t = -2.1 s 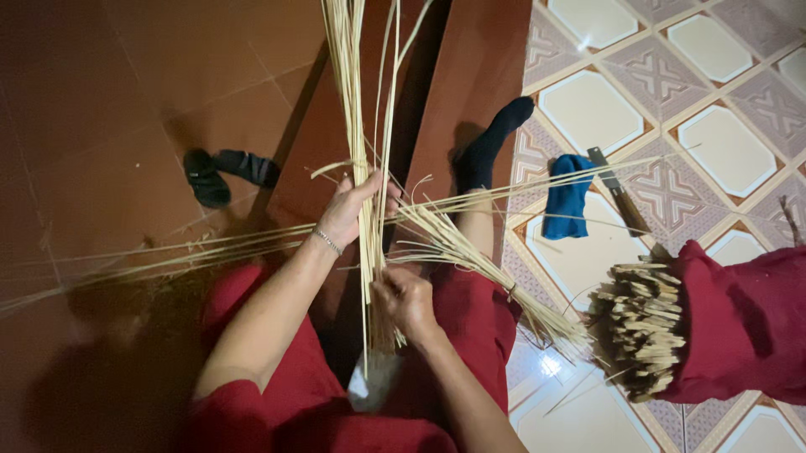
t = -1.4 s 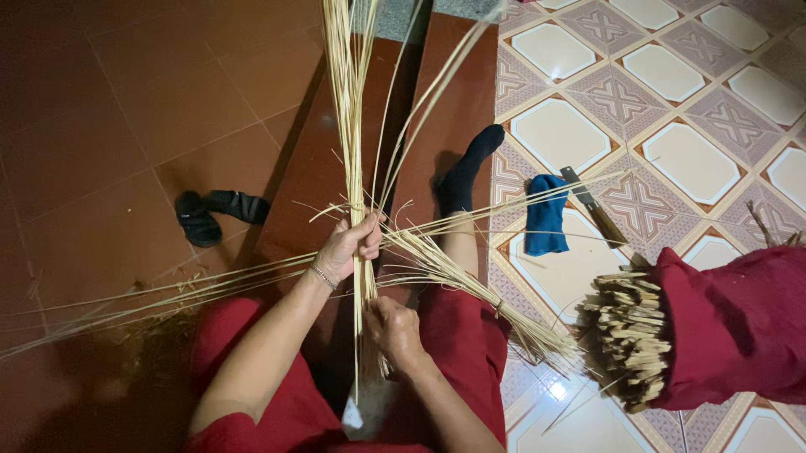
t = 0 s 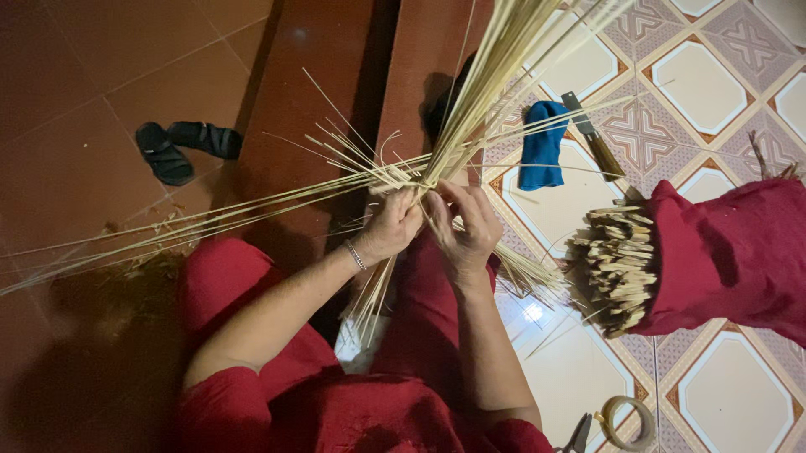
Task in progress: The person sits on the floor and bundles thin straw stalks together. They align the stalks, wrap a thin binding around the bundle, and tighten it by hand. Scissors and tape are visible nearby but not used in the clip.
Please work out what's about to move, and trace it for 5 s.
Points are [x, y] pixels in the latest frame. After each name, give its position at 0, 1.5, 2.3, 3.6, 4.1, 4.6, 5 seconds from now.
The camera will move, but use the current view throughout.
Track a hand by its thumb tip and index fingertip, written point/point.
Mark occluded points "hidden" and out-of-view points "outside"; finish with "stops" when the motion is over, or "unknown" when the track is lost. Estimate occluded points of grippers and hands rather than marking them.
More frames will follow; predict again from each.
bundle of straw stalks: [426, 184] [448, 169] [467, 216] [443, 227] [442, 232] [444, 237] [447, 238]
thin straw binding strip: [422, 186] [508, 233] [484, 265] [483, 255] [481, 257] stops
left hand: [422, 207]/[424, 184] [460, 173]/[470, 170] [491, 227]/[515, 203] [338, 243]/[328, 228] [346, 254]/[339, 235] [342, 259]/[341, 244] [347, 264]/[344, 237]
right hand: [434, 194]/[444, 182] [511, 223]/[512, 220] [529, 226]/[510, 220] [521, 224]/[510, 228] [517, 227]/[509, 231] [519, 233]/[512, 237] [521, 234]/[512, 240]

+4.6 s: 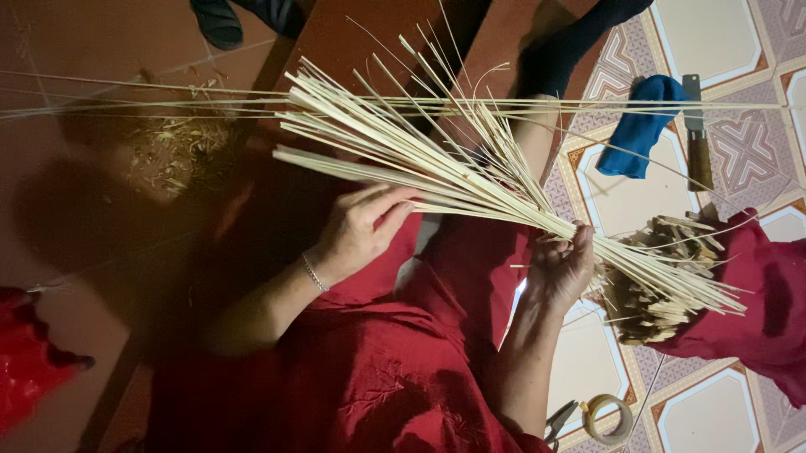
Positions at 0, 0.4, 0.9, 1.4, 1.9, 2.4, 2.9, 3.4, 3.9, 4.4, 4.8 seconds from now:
bundle of straw stalks: [519, 211] [519, 212] [519, 213] [521, 215] [510, 228] [499, 229] [532, 219] [538, 226] [520, 247] [513, 264] [511, 259]
thin straw binding strip: [539, 245] [538, 246] [536, 246] [537, 248] [538, 260] [529, 266] [549, 247] [552, 253] [536, 272] [516, 283] [518, 281]
left hand: [408, 205]/[411, 188] [406, 208]/[410, 178] [407, 206]/[419, 189] [415, 225]/[417, 215] [352, 204]/[349, 202] [291, 192]/[286, 199] [322, 176]/[316, 173] [291, 183]/[277, 170] [433, 229]/[432, 214] [363, 213]/[359, 217] [303, 194]/[297, 203]
right hand: [594, 229]/[583, 231] [595, 231]/[581, 233] [592, 232]/[578, 232] [593, 233]/[577, 235] [583, 245]/[566, 241] [574, 249]/[557, 244] [600, 232]/[585, 229] [599, 236]/[583, 237] [582, 255]/[561, 251] [552, 265]/[533, 259] [555, 260]/[537, 256]

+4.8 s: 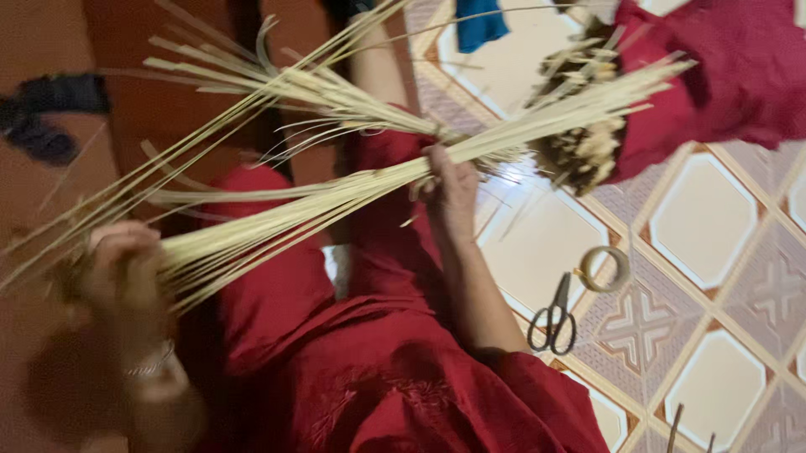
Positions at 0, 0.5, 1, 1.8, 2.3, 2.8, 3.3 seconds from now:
bundle of straw stalks: [397, 176] [399, 152] [391, 157] [420, 108] [456, 98] [446, 87] [406, 66]
thin straw binding strip: [422, 191] [441, 164] [435, 168] [390, 142] [437, 142] [445, 120] [411, 99]
left hand: [155, 243]/[157, 254] [151, 246]/[145, 251] [127, 261]/[110, 248] [274, 289]/[270, 295] [231, 269]/[220, 269] [341, 249]/[344, 233] [362, 115]/[359, 87]
right hand: [440, 151]/[425, 157] [463, 120]/[453, 126] [461, 122]/[449, 130] [422, 97]/[409, 113] [460, 84]/[451, 110] [474, 68]/[463, 76] [428, 38]/[419, 53]

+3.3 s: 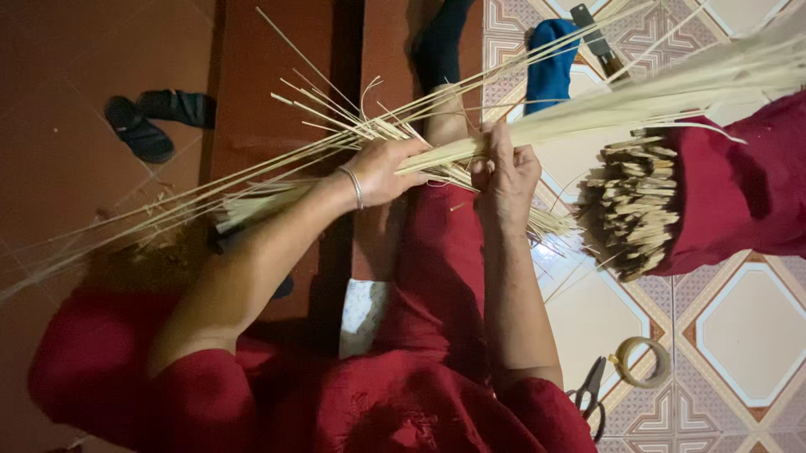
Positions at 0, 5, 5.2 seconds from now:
bundle of straw stalks: [479, 147] [246, 138] [238, 93]
thin straw binding strip: [479, 176] [413, 242] [442, 239]
left hand: [430, 181]/[432, 156] [185, 73]/[217, 114] [202, 36]/[250, 64]
right hand: [505, 129]/[493, 139] [397, 262]/[395, 258] [444, 220]/[441, 209]

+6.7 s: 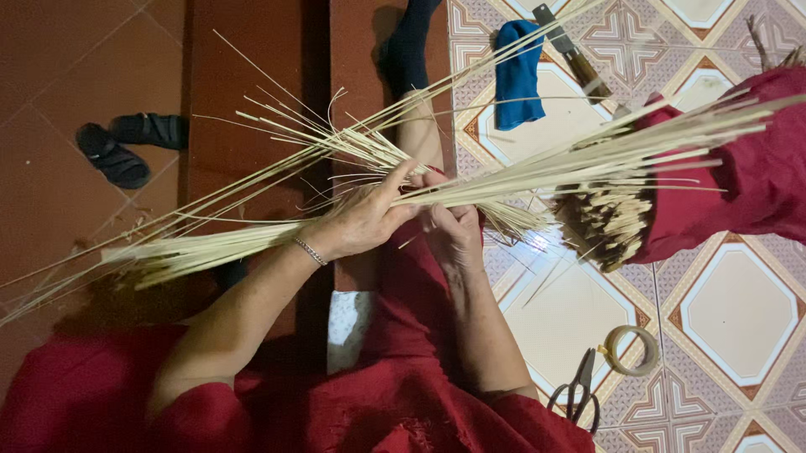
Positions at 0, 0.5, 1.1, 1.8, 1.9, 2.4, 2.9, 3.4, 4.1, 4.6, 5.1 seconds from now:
bundle of straw stalks: [435, 196] [434, 221] [430, 204] [418, 174] [420, 186] [409, 206] [413, 200] [415, 170] [426, 183] [423, 188] [416, 188]
thin straw binding strip: [428, 211] [430, 182] [427, 231] [408, 198] [411, 194] [414, 224] [403, 218] [426, 184] [411, 184] [405, 194] [396, 192]
left hand: [416, 207]/[412, 152] [422, 228]/[414, 217] [418, 206]/[426, 183] [404, 180]/[397, 171] [408, 188]/[400, 184] [404, 210]/[400, 203] [393, 199]/[398, 195] [398, 164]/[411, 163] [410, 183]/[414, 182] [402, 180]/[397, 179] [388, 173]/[382, 170]
right hand: [437, 203]/[431, 175] [446, 185]/[434, 171] [429, 206]/[429, 192] [426, 221]/[428, 212] [427, 206]/[428, 203] [422, 180]/[427, 182] [426, 175]/[421, 140] [445, 183]/[440, 171] [422, 194]/[419, 176] [414, 197]/[411, 189] [407, 204]/[405, 189]

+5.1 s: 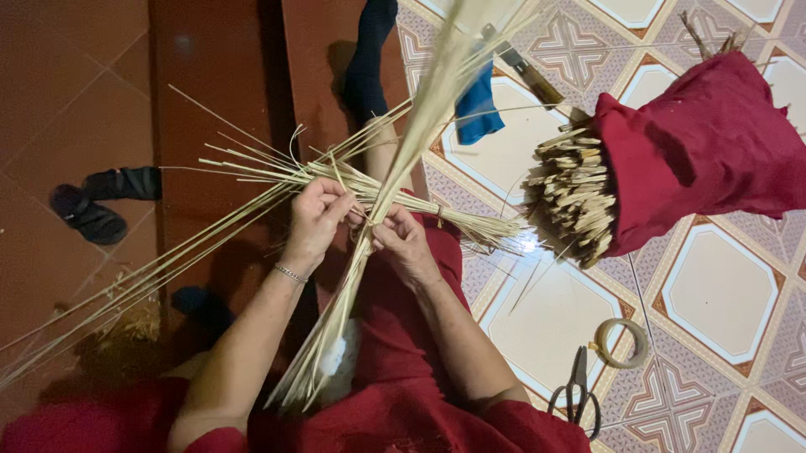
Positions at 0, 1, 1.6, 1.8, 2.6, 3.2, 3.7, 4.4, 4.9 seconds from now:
bundle of straw stalks: [382, 208] [393, 216] [396, 220] [397, 225] [395, 224] [398, 217] [396, 222] stops
thin straw binding strip: [363, 214] [369, 216] [373, 216] [377, 244] [374, 245] [380, 237] [374, 239] [371, 238] [379, 237]
left hand: [352, 197]/[347, 195] [356, 199]/[349, 200] [356, 221]/[354, 209] [358, 234]/[385, 214] [372, 246]/[362, 246] [377, 235]/[370, 242] [365, 238]/[359, 236] [358, 235]/[358, 229] [371, 240]/[374, 237]
right hand: [374, 225]/[371, 210] [385, 225]/[382, 220] [386, 223]/[387, 218] [381, 236]/[378, 228] [379, 237]/[383, 227] [383, 230]/[384, 221] [382, 229]/[386, 220] [384, 230]/[373, 221] [382, 236]/[373, 231]

